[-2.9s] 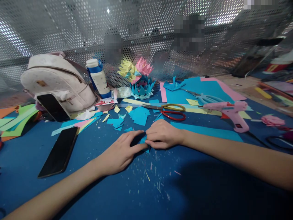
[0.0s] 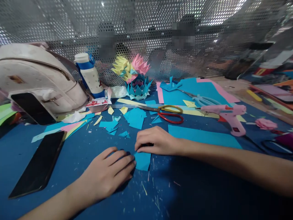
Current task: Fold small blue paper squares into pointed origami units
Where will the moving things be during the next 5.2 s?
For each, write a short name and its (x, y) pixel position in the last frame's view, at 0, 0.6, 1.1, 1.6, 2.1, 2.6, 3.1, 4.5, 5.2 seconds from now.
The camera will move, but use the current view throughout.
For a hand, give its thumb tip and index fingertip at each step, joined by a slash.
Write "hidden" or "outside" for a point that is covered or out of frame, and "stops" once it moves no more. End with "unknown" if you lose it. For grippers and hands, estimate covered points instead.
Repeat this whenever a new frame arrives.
left hand: (133, 172)/(137, 164) (132, 173)/(135, 162) (131, 176)/(135, 162) (130, 177)/(136, 162) (131, 178)/(137, 162) (131, 175)/(135, 159) (131, 175)/(136, 157) (130, 174)/(135, 160) (128, 170)/(135, 158)
right hand: (138, 151)/(137, 152) (140, 146)/(139, 151) (141, 147)/(138, 150) (141, 149)/(145, 150) (138, 151)/(138, 148) (139, 151)/(137, 149) (139, 152)/(137, 152) (137, 151)/(137, 151) (137, 150)/(138, 149)

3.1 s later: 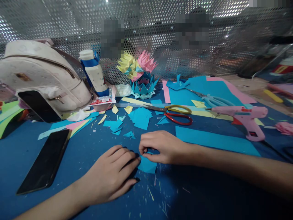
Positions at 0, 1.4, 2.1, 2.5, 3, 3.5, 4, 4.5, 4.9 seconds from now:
left hand: (137, 180)/(143, 161) (136, 179)/(141, 163) (134, 174)/(141, 161) (134, 172)/(140, 161) stops
right hand: (145, 154)/(143, 155) (143, 154)/(143, 154) (143, 153)/(144, 151) (144, 151)/(144, 153) (144, 153)/(148, 155) (144, 155)/(149, 156) (144, 154)/(147, 155) (148, 155)/(153, 156) (145, 151)/(147, 149)

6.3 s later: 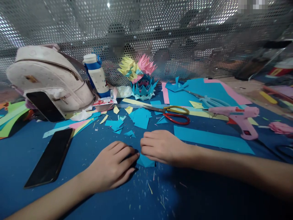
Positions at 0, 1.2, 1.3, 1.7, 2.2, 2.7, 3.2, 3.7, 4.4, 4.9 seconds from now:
left hand: (134, 167)/(140, 156) (138, 172)/(145, 155) (138, 172)/(145, 155) (137, 170)/(144, 158) (134, 169)/(141, 161) (140, 180)/(146, 160) (140, 178)/(145, 160) (140, 179)/(145, 161) (135, 165)/(141, 157) (135, 163)/(140, 160)
right hand: (142, 153)/(147, 153) (153, 153)/(157, 155) (152, 148)/(156, 150) (152, 158)/(157, 153) (152, 153)/(156, 152) (151, 146)/(149, 149) (148, 147)/(148, 148) (145, 148)/(147, 149) (151, 151)/(150, 152) (146, 147)/(142, 147)

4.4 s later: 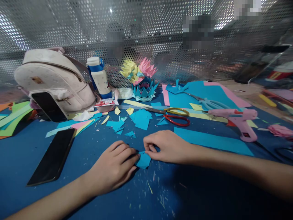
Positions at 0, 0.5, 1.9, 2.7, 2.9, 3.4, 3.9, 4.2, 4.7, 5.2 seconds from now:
left hand: (136, 164)/(142, 157) (135, 162)/(140, 160) (135, 162)/(139, 161) (136, 164)/(138, 163) (136, 164)/(138, 163) (136, 164)/(138, 162) (136, 165)/(138, 162) (136, 166)/(139, 163) (136, 167)/(140, 162) (137, 168)/(142, 162)
right hand: (151, 152)/(150, 153) (146, 148)/(143, 148) (144, 152)/(141, 152) (139, 153)/(141, 153) (139, 153)/(141, 153) (138, 152)/(141, 153) (141, 156)/(145, 158) (145, 161)/(146, 158) (147, 164)/(143, 158) (151, 158)/(153, 158)

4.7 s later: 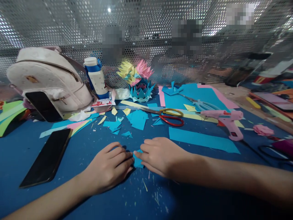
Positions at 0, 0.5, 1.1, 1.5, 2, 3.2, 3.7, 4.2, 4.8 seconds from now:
small folded blue paper square: (138, 159) (140, 159) (142, 159) (143, 157) (143, 153) stops
left hand: (132, 165)/(136, 161) (132, 166)/(138, 160) (134, 170)/(142, 162) (134, 170)/(142, 160) (133, 166)/(140, 155) (133, 166)/(139, 154) (133, 168)/(139, 154) (134, 171)/(139, 155) (131, 167)/(139, 156)
right hand: (142, 163)/(139, 156) (146, 156)/(149, 156) (146, 148)/(147, 151) (141, 147)/(143, 145) (140, 144)/(142, 144) (142, 145)/(143, 146) (142, 146)/(142, 147) (142, 149)/(146, 148) (142, 145)/(143, 143)

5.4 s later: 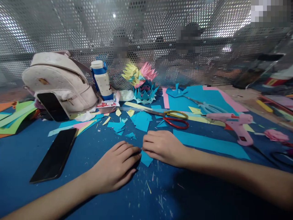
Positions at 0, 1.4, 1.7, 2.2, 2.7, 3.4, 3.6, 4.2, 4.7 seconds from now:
small folded blue paper square: (146, 158) (147, 157) (146, 158) (144, 160) (145, 160) (143, 163) (144, 163) (142, 163) (142, 164)
left hand: (136, 169)/(144, 158) (136, 170)/(144, 159) (135, 169)/(144, 158) (136, 169)/(145, 157) (136, 168)/(143, 159) (137, 172)/(145, 160) (138, 178)/(147, 161) (139, 182)/(145, 166) (141, 183)/(147, 164)
right hand: (144, 150)/(147, 150) (146, 153)/(149, 148) (148, 149)/(149, 149) (145, 155)/(144, 155) (149, 160)/(148, 153) (151, 156)/(153, 160) (151, 159)/(146, 158) (148, 159)/(148, 159) (148, 158)/(147, 159)

